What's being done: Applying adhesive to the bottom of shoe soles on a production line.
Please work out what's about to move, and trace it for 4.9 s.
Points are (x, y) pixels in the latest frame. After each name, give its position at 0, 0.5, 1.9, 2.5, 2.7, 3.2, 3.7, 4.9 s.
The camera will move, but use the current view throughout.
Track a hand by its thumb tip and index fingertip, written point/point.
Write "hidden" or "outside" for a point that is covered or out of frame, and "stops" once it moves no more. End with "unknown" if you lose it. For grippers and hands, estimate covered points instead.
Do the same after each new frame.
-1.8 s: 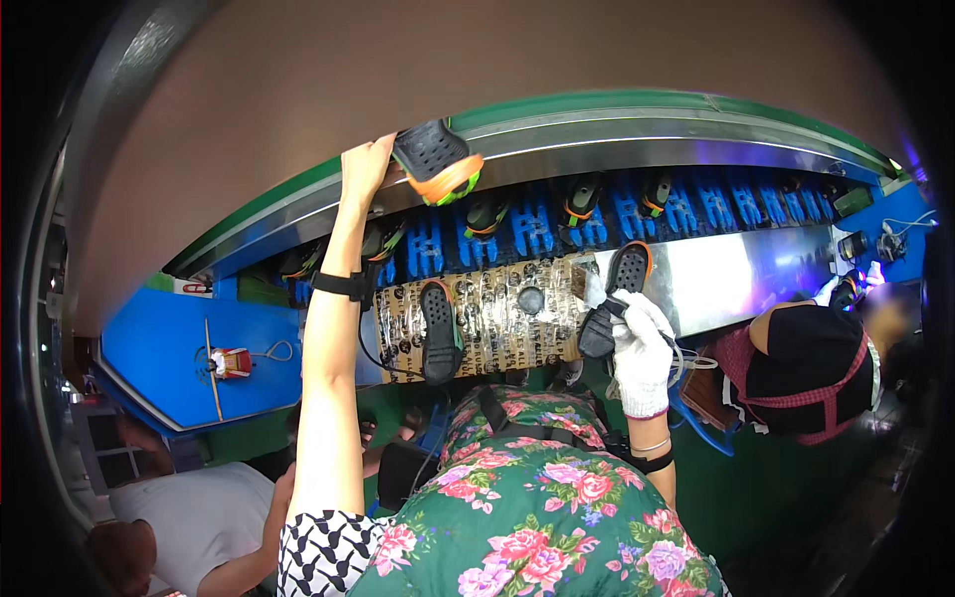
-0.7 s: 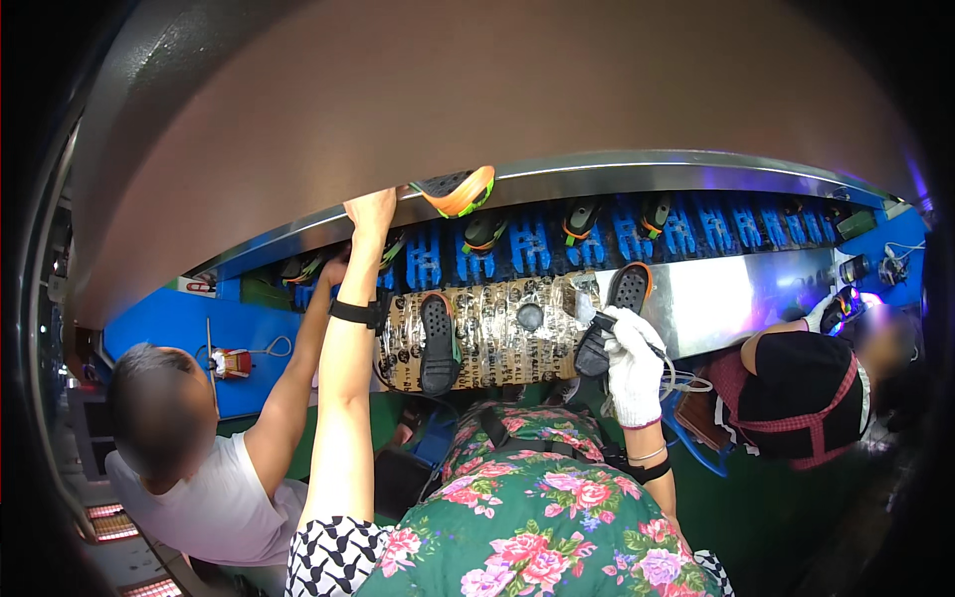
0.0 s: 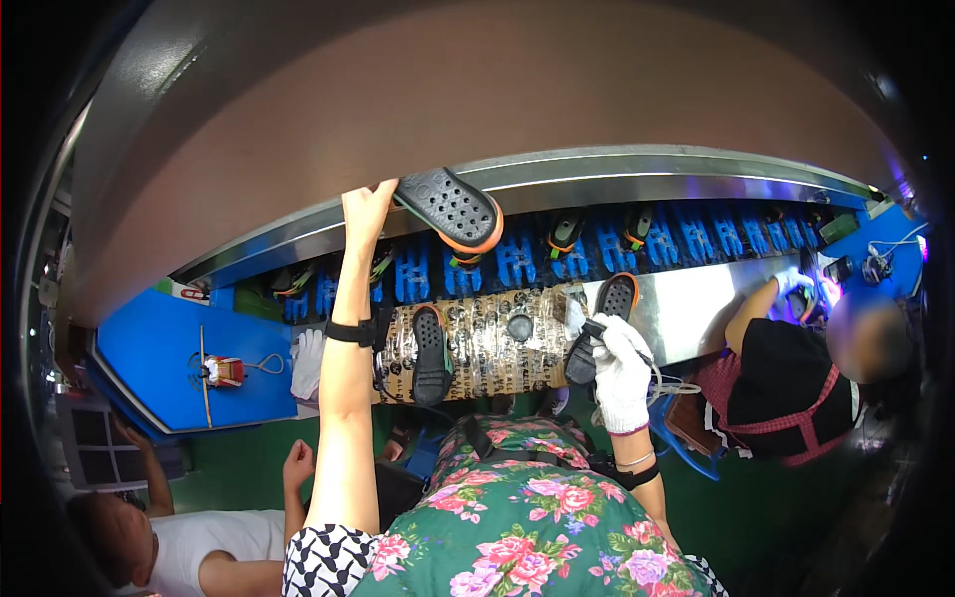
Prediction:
black shoe sole with orange heel trim: (436, 201) (506, 359) (547, 309) (556, 323) (550, 319) (518, 312) (514, 291) (486, 275)
glue brush with black handle and feed tube: (604, 334) (570, 352) (596, 299) (585, 295) (547, 321) (555, 324) (531, 333) (532, 358)
left hand: (397, 167)/(389, 156) (494, 310)/(509, 315) (476, 294)/(558, 291) (493, 305)/(568, 306) (493, 303)/(565, 303) (468, 310)/(529, 297) (467, 305)/(540, 311) (451, 287)/(524, 299)
right hand: (613, 334)/(608, 318) (580, 362)/(574, 344) (592, 311)/(599, 298) (578, 322)/(585, 310) (556, 338)/(557, 328) (542, 363)/(540, 339) (540, 360)/(530, 339) (530, 383)/(532, 364)

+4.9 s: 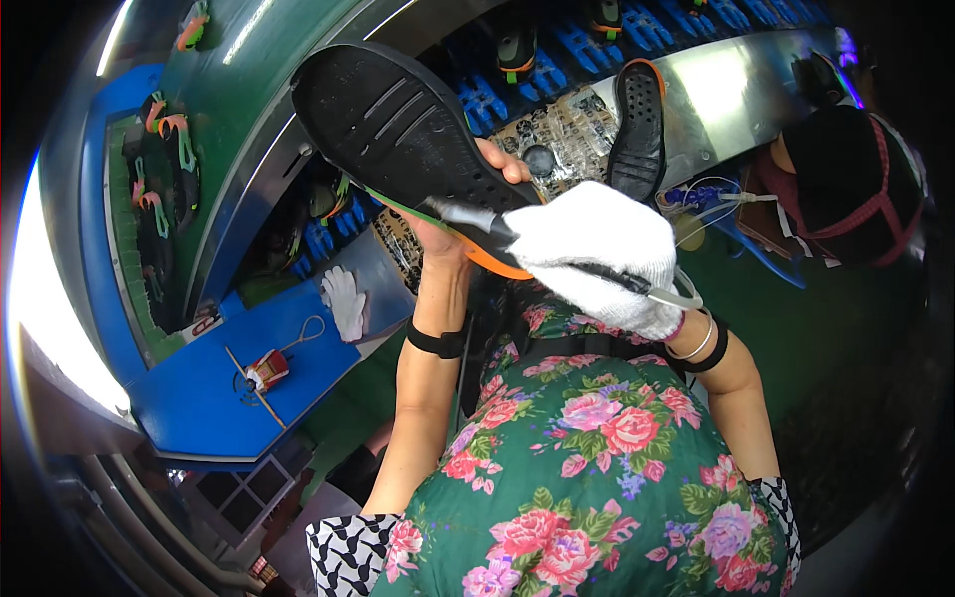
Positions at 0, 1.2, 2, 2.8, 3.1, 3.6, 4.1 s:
black shoe sole with orange heel trim: (415, 152) (413, 131) (398, 112) (410, 108) (408, 107) (433, 94) (413, 88)
glue brush with black handle and feed tube: (522, 239) (554, 242) (561, 251) (569, 248) (600, 232) (588, 260) (581, 248)
left hand: (376, 194)/(487, 154) (350, 181)/(477, 128) (345, 168)/(477, 107) (352, 162)/(487, 95) (355, 151)/(489, 100) (426, 131)/(526, 114) (372, 128)/(513, 113)
right hand: (536, 270)/(521, 252) (556, 255)/(554, 239) (560, 273)/(552, 251) (572, 281)/(566, 260) (601, 260)/(604, 248) (594, 275)/(595, 261) (583, 278)/(580, 261)

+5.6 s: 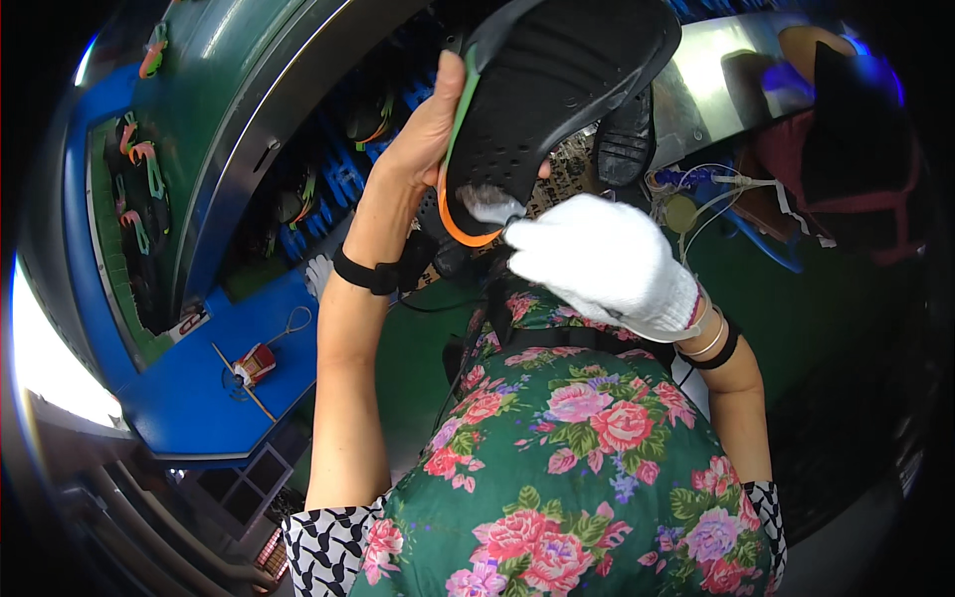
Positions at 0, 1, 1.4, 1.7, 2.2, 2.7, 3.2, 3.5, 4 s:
black shoe sole with orange heel trim: (530, 97) (495, 141) (496, 145) (506, 144) (499, 132) (450, 124) (425, 95) (415, 97) (413, 101)
glue brush with black handle and feed tube: (530, 228) (586, 177) (592, 203) (579, 192) (491, 176) (523, 151) (484, 212) (499, 225) (544, 209)
left hand: (409, 58)/(543, 83) (487, 147)/(526, 136) (442, 147)/(500, 138) (438, 154)/(540, 121) (450, 163)/(530, 141) (395, 133)/(495, 82) (372, 122)/(498, 63) (360, 120)/(477, 55) (348, 122)/(468, 44)
right hand: (543, 280)/(524, 261) (581, 189)/(575, 167) (582, 218)/(577, 193) (588, 221)/(579, 190) (529, 236)/(492, 200) (529, 206)/(514, 178) (511, 241)/(494, 219) (518, 261)/(495, 242) (544, 245)/(535, 229)

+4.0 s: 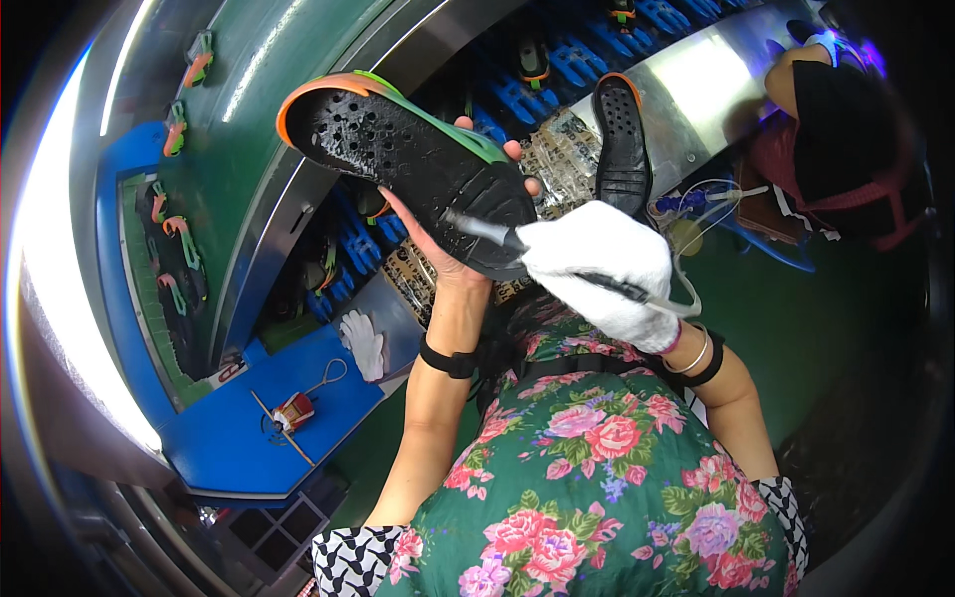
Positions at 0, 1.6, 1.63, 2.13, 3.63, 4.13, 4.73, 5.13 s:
black shoe sole with orange heel trim: (421, 169) (551, 190) (551, 185) (534, 196) (419, 206) (385, 229) (451, 231) (454, 230)
glue brush with black handle and feed tube: (537, 251) (529, 312) (531, 299) (612, 108) (634, 204) (633, 214) (557, 176) (542, 175)
left hand: (368, 190)/(459, 114) (470, 182)/(522, 176) (467, 181)/(519, 175) (484, 182)/(552, 180) (397, 283)/(418, 212) (379, 314)/(387, 216) (436, 297)/(427, 191) (450, 293)/(429, 190)
right hand: (542, 282)/(530, 269) (549, 333)/(528, 323) (550, 329)/(531, 318) (609, 132)/(600, 109) (644, 210)/(636, 191) (636, 212)/(626, 190) (600, 238)/(545, 226) (587, 241)/(536, 212)

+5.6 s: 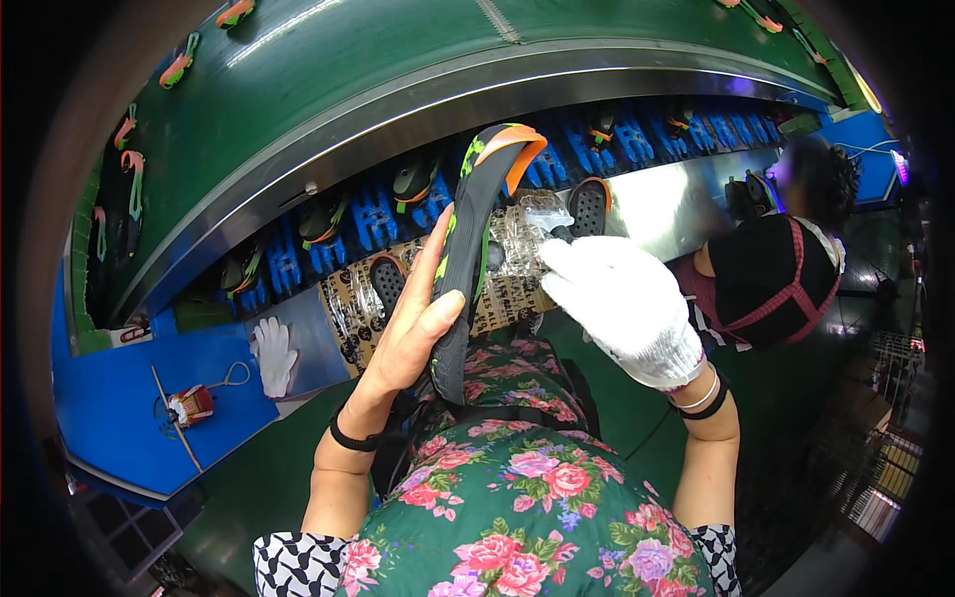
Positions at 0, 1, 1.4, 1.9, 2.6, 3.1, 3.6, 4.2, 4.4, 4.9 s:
black shoe sole with orange heel trim: (470, 254) (207, 137) stops
black shoe sole with orange heel trim: (588, 209) (588, 209) (588, 209) (592, 232) (654, 232) (616, 254) (578, 231) (579, 224) (567, 215) (548, 209)
glue brush with black handle and feed tube: (569, 242) (539, 303) (608, 320) (638, 316) (582, 332) (551, 303) (531, 312) (538, 313) (500, 346) (527, 327)
left hand: (459, 304)/(443, 215) (165, 207)/(220, 148) (442, 224)/(464, 222) (547, 240)/(559, 254) (473, 205)/(564, 224) (439, 217)/(559, 221) (459, 216)/(557, 210) (423, 210)/(542, 202) (415, 200)/(544, 199) (411, 196)/(535, 209)
right hand: (584, 306)/(558, 276) (540, 311)/(539, 299) (613, 331)/(610, 315) (642, 322)/(643, 303) (577, 355)/(588, 344) (549, 350)/(544, 320) (527, 355)/(523, 334) (545, 354)/(542, 326) (514, 385)/(506, 369) (530, 365)/(527, 349)

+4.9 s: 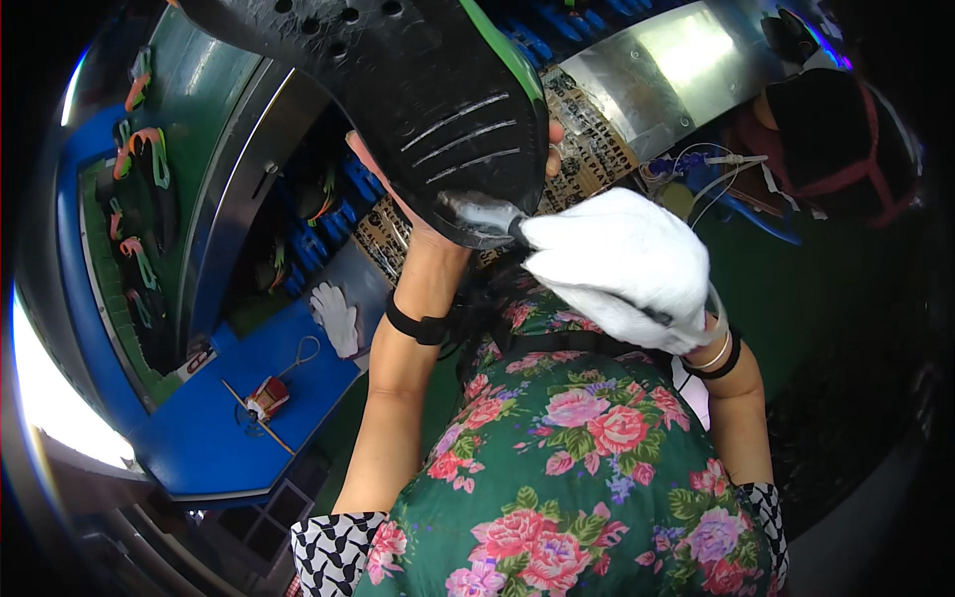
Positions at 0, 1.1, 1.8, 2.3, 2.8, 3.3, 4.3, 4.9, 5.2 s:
black shoe sole with orange heel trim: (418, 82) (576, 104) (584, 129) (528, 106) (530, 129) (480, 103) (235, 135) (189, 120) (172, 114)
glue brush with black handle and feed tube: (540, 239) (552, 252) (542, 256) (578, 201) (633, 27) (546, 234) (614, 200) (579, 185) (609, 163)
left hand: (358, 131)/(514, 86) (428, 106)/(490, 98) (460, 113)/(510, 122) (426, 126)/(501, 105) (440, 149)/(537, 149) (382, 141)/(455, 113) (173, 272)/(272, 89) (197, 153)/(237, 85) outside
right hand: (558, 285)/(541, 269) (580, 302)/(557, 289) (566, 307)/(544, 299) (586, 217)/(577, 196) (627, 45)/(619, 14) (571, 270)/(553, 244) (642, 214)/(642, 191) (592, 189)/(580, 168) (621, 171)/(610, 148)

